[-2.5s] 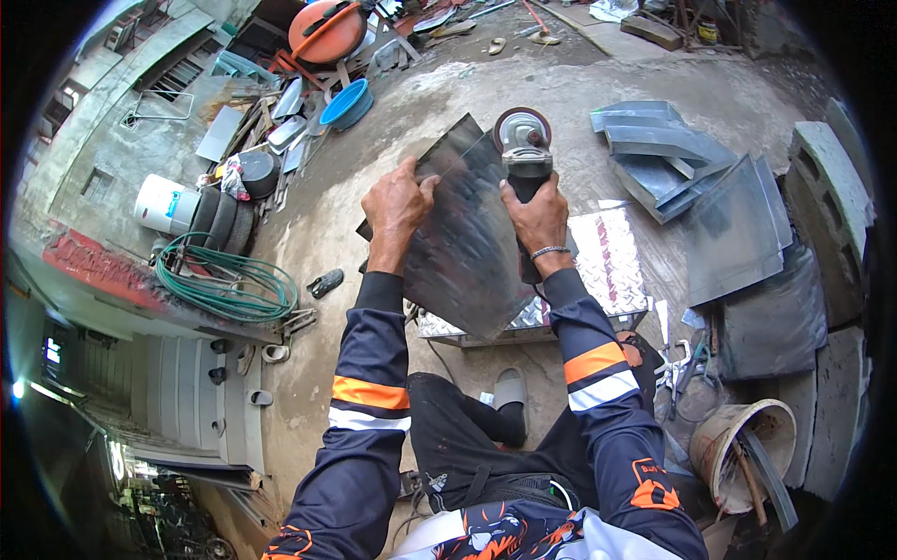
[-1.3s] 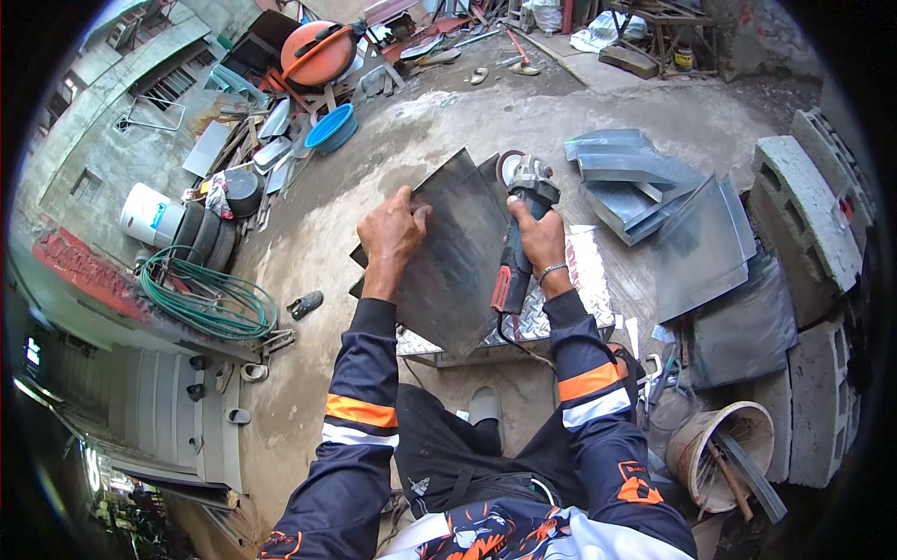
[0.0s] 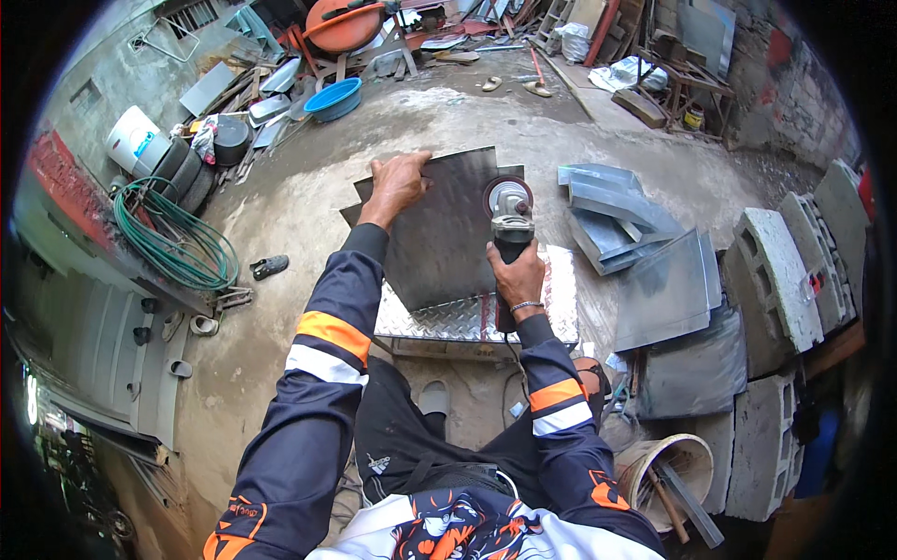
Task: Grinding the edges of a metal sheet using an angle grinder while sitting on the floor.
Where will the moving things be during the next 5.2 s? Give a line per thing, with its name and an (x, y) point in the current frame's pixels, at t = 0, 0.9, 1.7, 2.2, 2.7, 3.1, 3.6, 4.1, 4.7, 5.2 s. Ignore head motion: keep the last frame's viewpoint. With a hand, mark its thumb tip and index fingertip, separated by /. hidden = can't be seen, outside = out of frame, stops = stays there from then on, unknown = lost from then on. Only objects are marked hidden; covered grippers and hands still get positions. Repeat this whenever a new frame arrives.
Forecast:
dark notched metal sheet: (437, 231) (439, 233) (432, 227) (440, 210) (442, 213) (439, 214) (445, 214) (445, 214) (442, 218) (438, 225)
corded angle grinder: (510, 241) (507, 216) (445, 237) (414, 248) (393, 245) (397, 246) (385, 246) (380, 253) (397, 256) (374, 263)
left hand: (428, 184)/(427, 165) (430, 182)/(434, 164) (470, 160)/(462, 153) (471, 148)/(469, 145) (471, 148)/(468, 143) (469, 147)/(467, 142) (473, 153)/(469, 148) (472, 154)/(468, 149) (474, 156)/(470, 153) (471, 163)/(468, 157)
right hand: (491, 245)/(518, 242) (486, 223)/(514, 218) (459, 325)/(484, 310) (429, 310)/(453, 289) (414, 295)/(439, 271) (404, 280)/(428, 255) (392, 268)/(417, 241) (368, 276)/(389, 246) (368, 284)/(391, 262) (357, 287)/(381, 263)

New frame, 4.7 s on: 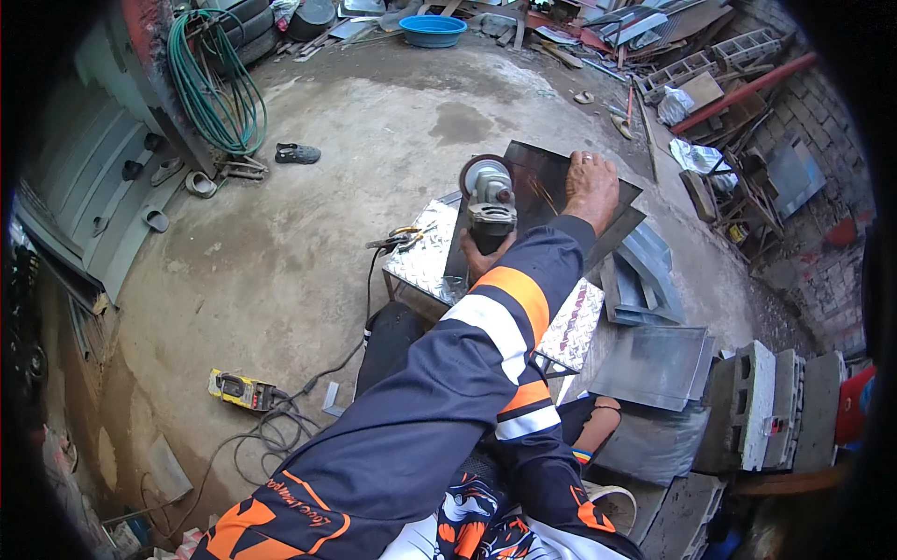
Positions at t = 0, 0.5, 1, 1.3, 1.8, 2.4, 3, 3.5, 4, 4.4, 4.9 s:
dark notched metal sheet: (544, 210) (538, 214) (506, 215) (548, 236) (557, 242) (558, 256) (557, 260) (556, 263) (559, 265) stops
corded angle grinder: (491, 221) (472, 218) (424, 241) (533, 310) (612, 325) (607, 329) (629, 328) (642, 332) stops
left hand: (606, 178)/(601, 171) (602, 182)/(599, 175) (586, 182)/(586, 175) (590, 180)/(592, 176) (586, 205)/(584, 187) (588, 225)/(586, 211) (589, 226)/(584, 213) (587, 228)/(585, 216) (586, 227)/(587, 220) (582, 223)/(587, 218) (588, 231)/(588, 224)
right hand: (451, 233)/(477, 222) (445, 232)/(475, 221) (450, 313)/(468, 294) (532, 302)/(530, 309) (637, 304)/(612, 309) (632, 302)/(603, 309) (651, 296)/(626, 305) (662, 300)/(642, 309) unknown

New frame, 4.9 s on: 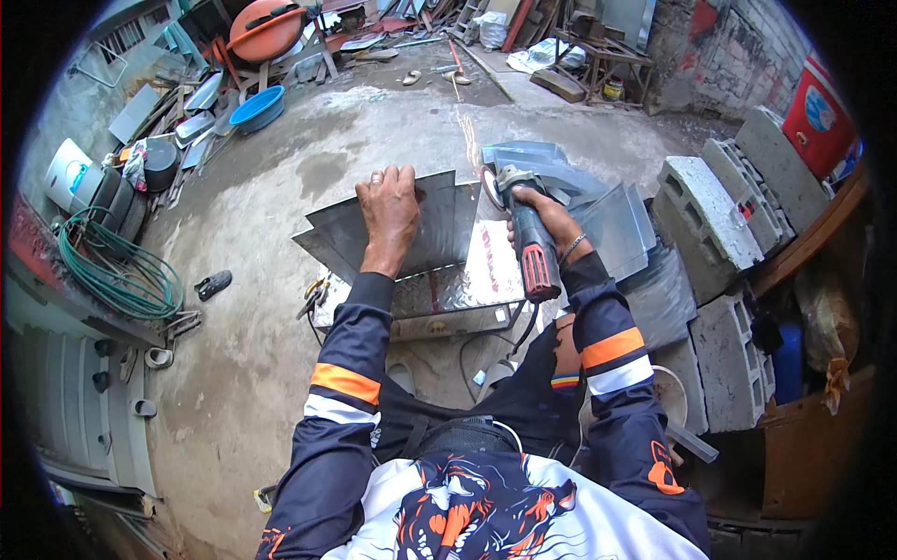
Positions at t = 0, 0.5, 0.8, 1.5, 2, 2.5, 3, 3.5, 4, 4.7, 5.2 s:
corded angle grinder: (527, 228) (520, 224) (511, 223) (510, 223) (509, 218) (505, 217) (511, 226) (506, 225) (520, 215) (546, 260) (553, 270)
left hand: (413, 189)/(407, 184) (418, 189)/(410, 184) (420, 187)/(412, 183) (416, 187)/(411, 183) (416, 186)/(410, 182) (410, 183)/(408, 179) (406, 182)/(406, 179) (409, 182)/(408, 179) (414, 178)/(411, 174) (406, 184)/(374, 165) (389, 168)/(370, 191)
right hand: (518, 190)/(513, 211) (506, 184)/(505, 208) (497, 184)/(499, 213) (496, 180)/(495, 208) (492, 179)/(493, 206) (488, 177)/(492, 202) (496, 186)/(502, 212) (487, 183)/(495, 208) (505, 173)/(510, 195) (558, 237)/(541, 250) (565, 245)/(549, 261)

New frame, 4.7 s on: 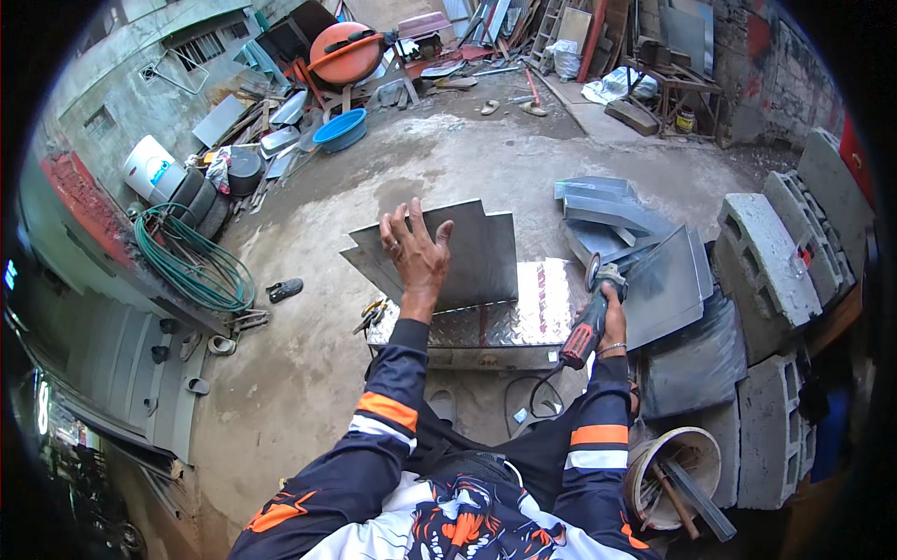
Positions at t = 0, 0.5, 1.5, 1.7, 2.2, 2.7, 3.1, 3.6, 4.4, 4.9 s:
dark notched metal sheet: (448, 260) (455, 270) (519, 222) (515, 220) (477, 251) stops
corded angle grinder: (594, 308) (600, 319) (620, 325) (615, 318) (598, 318) (587, 318) (564, 300) (576, 287) (587, 281) (590, 276)
left hand: (452, 223)/(422, 204) (431, 209)/(418, 228) (460, 204)/(452, 204) (459, 194)/(450, 191) (445, 207)/(433, 200) (487, 215)/(482, 191) (479, 216)/(469, 195) stops
right hand: (607, 285)/(591, 297) (613, 294)/(597, 309) (638, 299)/(620, 310) (633, 297)/(616, 308) (614, 292)/(600, 302) (603, 289)/(583, 306) (576, 269)/(558, 286) (580, 252)/(567, 274) (585, 238)/(576, 259) (585, 232)/(580, 255)

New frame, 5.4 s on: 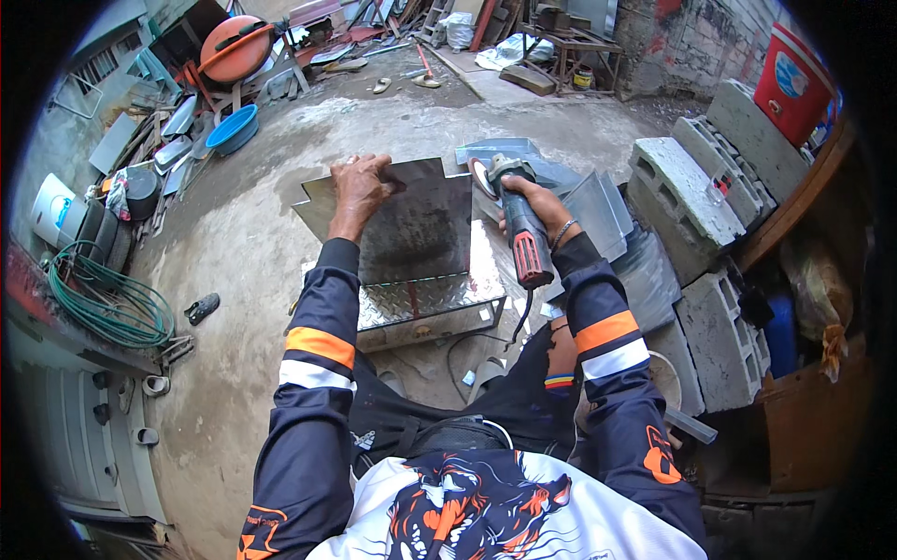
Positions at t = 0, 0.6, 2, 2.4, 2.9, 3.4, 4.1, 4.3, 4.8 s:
corded angle grinder: (519, 217) (527, 231) (532, 214) (483, 228) (459, 223) (459, 225) (483, 219) (465, 223) (476, 208)
left hand: (401, 188)/(389, 168) (404, 185)/(392, 163) (409, 181)/(396, 164) (403, 171)/(396, 149) stops
right hand: (507, 178)/(503, 198) (518, 193)/(512, 215) (509, 185)/(529, 199) (463, 233)/(491, 225) (440, 230)/(471, 219) (439, 230)/(470, 220) (462, 219)/(491, 214) (446, 228)/(476, 221) (455, 211)/(485, 206)

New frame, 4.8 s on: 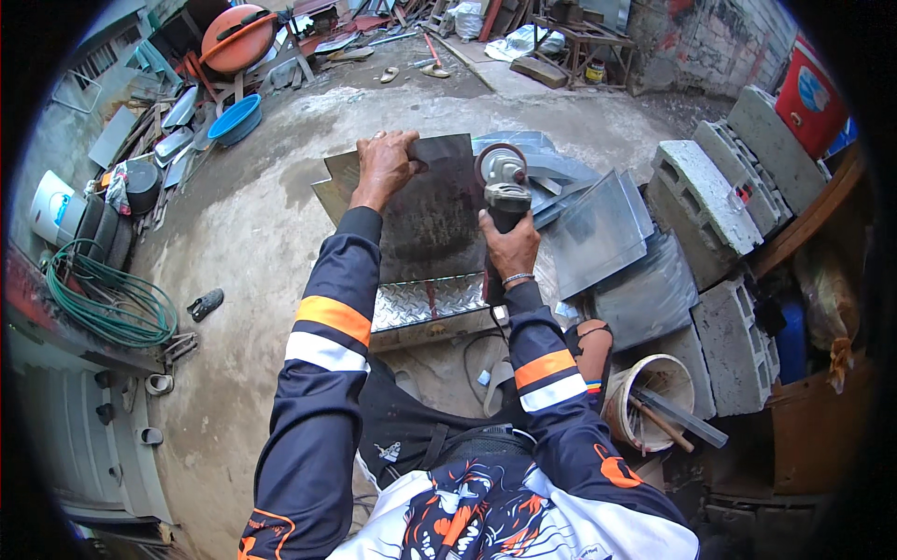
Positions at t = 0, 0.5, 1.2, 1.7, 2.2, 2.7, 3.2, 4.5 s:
corded angle grinder: (505, 210) (519, 202) (501, 205) (499, 189) (495, 226) (480, 212) (481, 219) (484, 221)
left hand: (425, 169)/(415, 143) (425, 162)/(418, 135) (424, 158)/(418, 132) (427, 162)/(418, 134) (408, 171)/(411, 148) (397, 173)/(400, 146) stops
right hand: (484, 213)/(513, 208) (497, 201)/(527, 201) (480, 208)/(513, 200) (478, 190)/(510, 188) (475, 229)/(506, 223) (458, 219)/(488, 210) (459, 225)/(486, 217) (464, 225)/(494, 221)

